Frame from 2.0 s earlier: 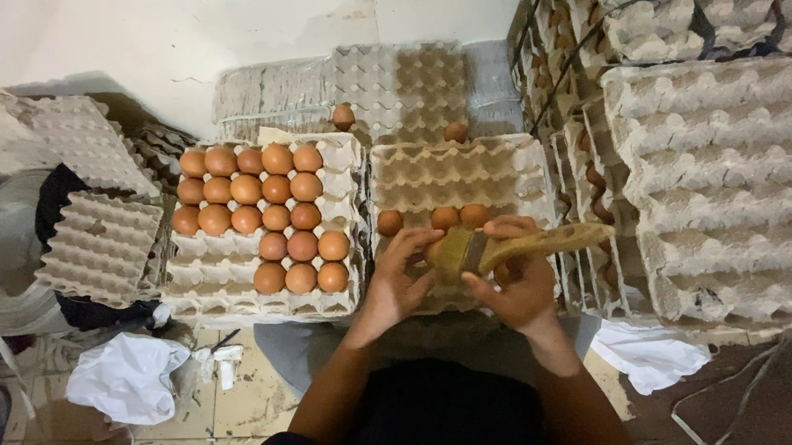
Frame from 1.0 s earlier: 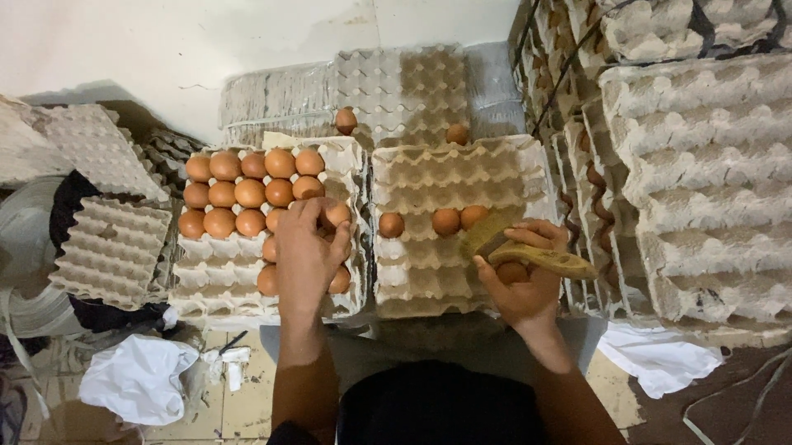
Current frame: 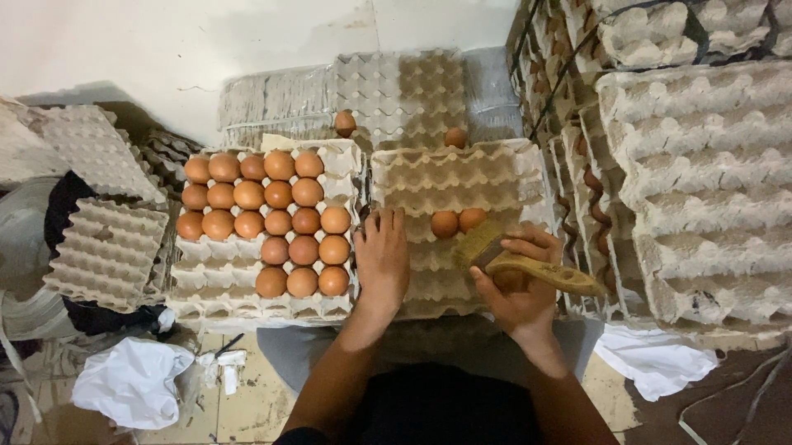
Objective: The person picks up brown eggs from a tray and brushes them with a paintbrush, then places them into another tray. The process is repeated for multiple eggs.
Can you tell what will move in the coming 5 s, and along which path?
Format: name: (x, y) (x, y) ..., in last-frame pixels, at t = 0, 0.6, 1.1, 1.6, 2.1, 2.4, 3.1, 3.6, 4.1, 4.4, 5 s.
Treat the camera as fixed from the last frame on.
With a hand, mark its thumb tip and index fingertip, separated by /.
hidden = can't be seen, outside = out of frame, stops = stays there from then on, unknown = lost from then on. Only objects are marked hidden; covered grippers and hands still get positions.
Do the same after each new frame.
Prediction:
wooden paintbrush: (523, 265) (521, 265) (538, 261) (533, 256) (528, 235) (507, 262) (491, 278) (495, 278) (502, 267) (501, 265) (518, 256)
brown egg: (400, 227) (411, 229) (434, 240) (437, 247) (438, 248) (434, 240) hidden hidden (431, 250) stops
left hand: (396, 233)/(397, 216) (392, 223)/(416, 215) (446, 261)/(429, 225) (443, 259)/(440, 235) (443, 259)/(448, 234) (418, 244)/(440, 225) (421, 238)/(436, 230) (428, 232)/(437, 243) (420, 248)/(445, 239) (421, 241)/(447, 229) (437, 269)/(439, 234)
right hand: (471, 267)/(504, 249) (467, 269)/(502, 249) (482, 270)/(520, 241) (477, 282)/(513, 240) (477, 247)/(517, 209) (450, 291)/(482, 246) (438, 289)/(464, 257) (442, 290)/(467, 261) (458, 270)/(485, 249) (450, 272)/(481, 247) (462, 280)/(493, 247)

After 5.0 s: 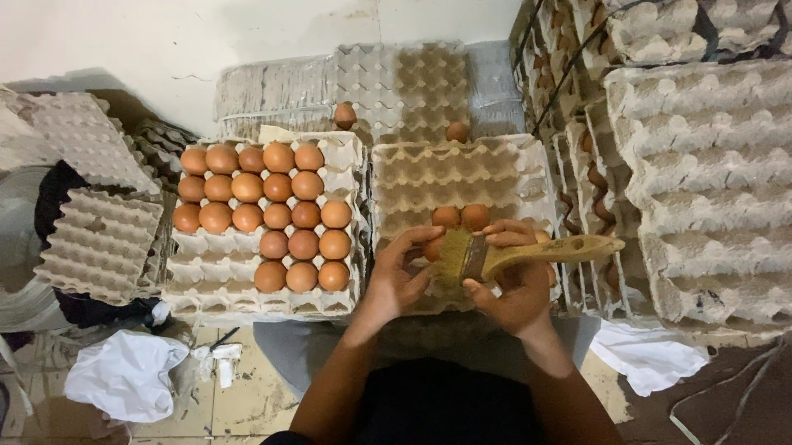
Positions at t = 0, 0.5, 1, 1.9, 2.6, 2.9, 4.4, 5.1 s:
wooden paintbrush: (520, 253) (536, 248) (526, 256) (555, 259) (550, 258) (545, 258) (505, 263) (499, 265)
brown egg: (434, 247) (369, 216) (336, 189) stops
brown egg: (445, 218) (445, 218) (445, 218) (449, 223) (440, 226) (430, 225) (437, 238) (432, 242)
left hand: (437, 266)/(440, 230) (381, 229)/(367, 201) (349, 194)/(334, 180) (446, 244)/(452, 208) (445, 238)/(434, 204) (414, 228)/(430, 212) (430, 244)/(448, 231) (430, 245)/(446, 228)
right hand: (463, 277)/(495, 244) (483, 248)/(521, 229) (474, 262)/(508, 239) (502, 260)/(545, 245) (496, 263)/(538, 245) (494, 260)/(536, 243) (449, 279)/(484, 243) (452, 272)/(486, 244)

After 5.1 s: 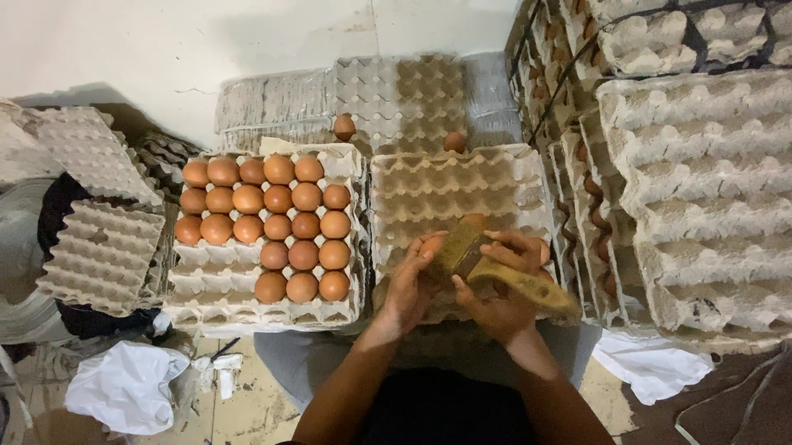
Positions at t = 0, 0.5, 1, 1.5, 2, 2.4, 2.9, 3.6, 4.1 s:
wooden paintbrush: (497, 269) (491, 282) (502, 274) (539, 237) (534, 246) (530, 253) (526, 257) (524, 264) (523, 266)
brown egg: (432, 247) (431, 245) (431, 245) (439, 255) (442, 256) (442, 262) (436, 265) (342, 164) (341, 163)
left hand: (430, 250)/(445, 234) (419, 240)/(441, 228) (421, 245)/(443, 236) (447, 278)/(438, 238) (447, 273)/(442, 235) (448, 278)/(440, 243) (450, 282)/(442, 244) (347, 179)/(339, 152) (346, 176)/(343, 154)
right hand: (451, 277)/(485, 248) (442, 291)/(468, 262) (451, 292)/(483, 256) (488, 253)/(519, 228) (482, 246)/(517, 221) (480, 253)/(514, 230) (479, 255)/(504, 250) (475, 268)/(504, 247) (472, 271)/(501, 247)

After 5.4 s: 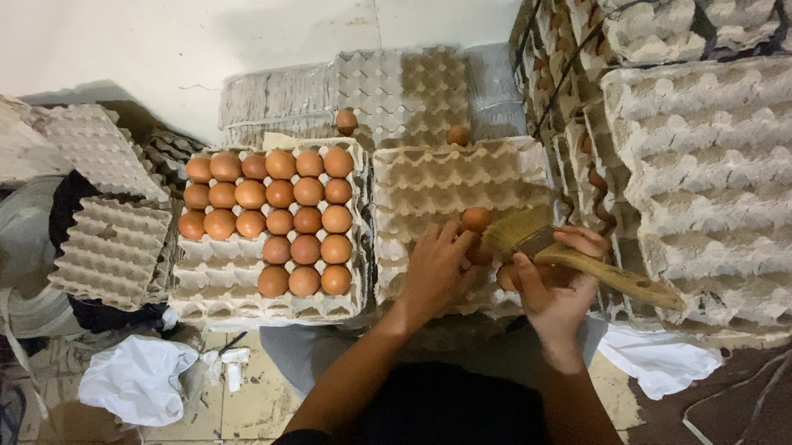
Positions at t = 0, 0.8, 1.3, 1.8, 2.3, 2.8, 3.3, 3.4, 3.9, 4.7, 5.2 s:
wooden paintbrush: (573, 257) (562, 255) (547, 243) (539, 249) (516, 255) (502, 260) (497, 273) (511, 258) (537, 242) (546, 237) (498, 266)
brown egg: (478, 252) (435, 232) (451, 249) (445, 242) (436, 246) (437, 240) (435, 243) (437, 247) (445, 246) (442, 241) (433, 239)
left hand: (474, 265)/(471, 239) (432, 233)/(432, 223) (460, 265)/(453, 232) (447, 256)/(448, 221) (430, 251)/(448, 233) (432, 240)/(446, 224) (430, 235)/(459, 231) (427, 234)/(459, 231) (448, 261)/(445, 228) (446, 255)/(433, 220) (420, 239)/(440, 221)
right hand: (515, 252)/(565, 238) (503, 255)/(544, 237) (494, 254)/(536, 231) (482, 264)/(531, 231) (457, 281)/(499, 244) (457, 268)/(495, 244) (443, 285)/(478, 255) (461, 268)/(497, 242) (484, 261)/(521, 230) (493, 241)/(538, 219) (443, 287)/(477, 245)

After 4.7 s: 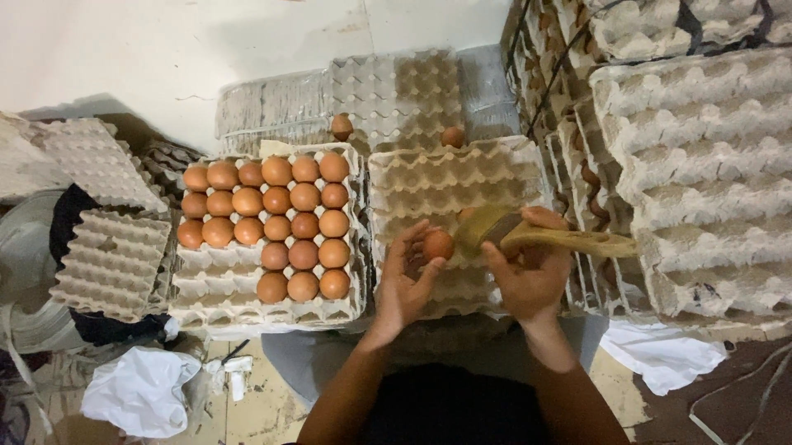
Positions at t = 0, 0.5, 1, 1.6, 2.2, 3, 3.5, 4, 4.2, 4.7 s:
wooden paintbrush: (540, 237) (492, 268) (480, 272) (519, 263) (546, 255) (561, 249) (568, 242) (502, 241) (501, 231) (508, 257)
brown egg: (437, 245) (427, 243) (419, 253) (230, 266) (242, 264) stops
brown egg: (503, 280) (503, 280) (503, 280) (503, 280) (503, 280) (478, 263) (463, 252) (426, 255) (435, 258) (429, 247)
left hand: (442, 258)/(428, 224) (415, 243)/(435, 225) (407, 252)/(434, 243) (245, 268)/(217, 251) (246, 266)/(222, 255) (506, 295)/(507, 267) (478, 260)/(459, 234) (434, 271)/(439, 235) (449, 268)/(441, 236) (420, 248)/(437, 231)
right hand: (487, 243)/(531, 220) (439, 290)/(471, 248) (439, 276)/(464, 252) (468, 273)/(502, 246) (488, 262)/(529, 238) (497, 258)/(545, 234) (506, 248)/(556, 218) (456, 273)/(488, 222) (463, 254)/(503, 218) (453, 277)/(497, 240)

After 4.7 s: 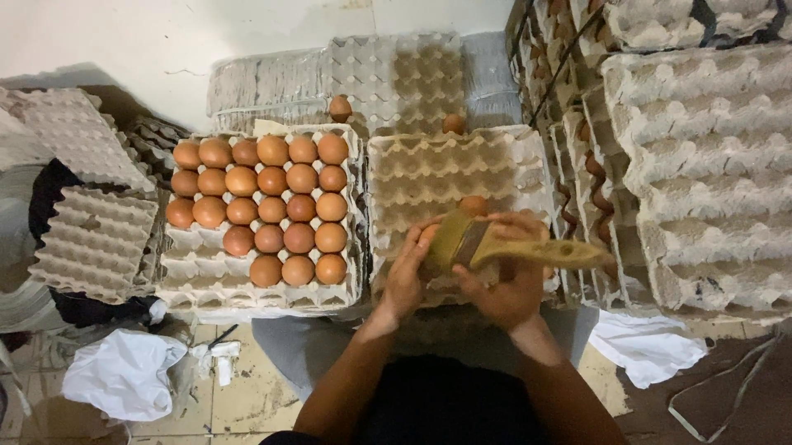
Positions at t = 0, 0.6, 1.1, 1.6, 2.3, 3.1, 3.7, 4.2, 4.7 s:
wooden paintbrush: (510, 248) (489, 260) (498, 254) (483, 274) (505, 263) (526, 243) (548, 245) (579, 247) (585, 249)
brown egg: (429, 236) (431, 236) (434, 241) (435, 244) (437, 247) (201, 257) (205, 252) stops
left hand: (419, 237)/(436, 220) (418, 234)/(440, 220) (429, 241)/(445, 226) (430, 240)/(448, 228) (422, 236)/(454, 234) (219, 261)/(177, 255) (213, 256)/(190, 246) (486, 280)/(486, 251) (481, 234)/(474, 197)
right hand: (453, 267)/(500, 230) (444, 272)/(477, 244) (454, 259)/(494, 237) (439, 282)/(474, 255) (454, 272)/(493, 244) (478, 253)/(521, 227) (499, 253)/(550, 227) (509, 247)/(576, 221) (522, 252)/(590, 228)

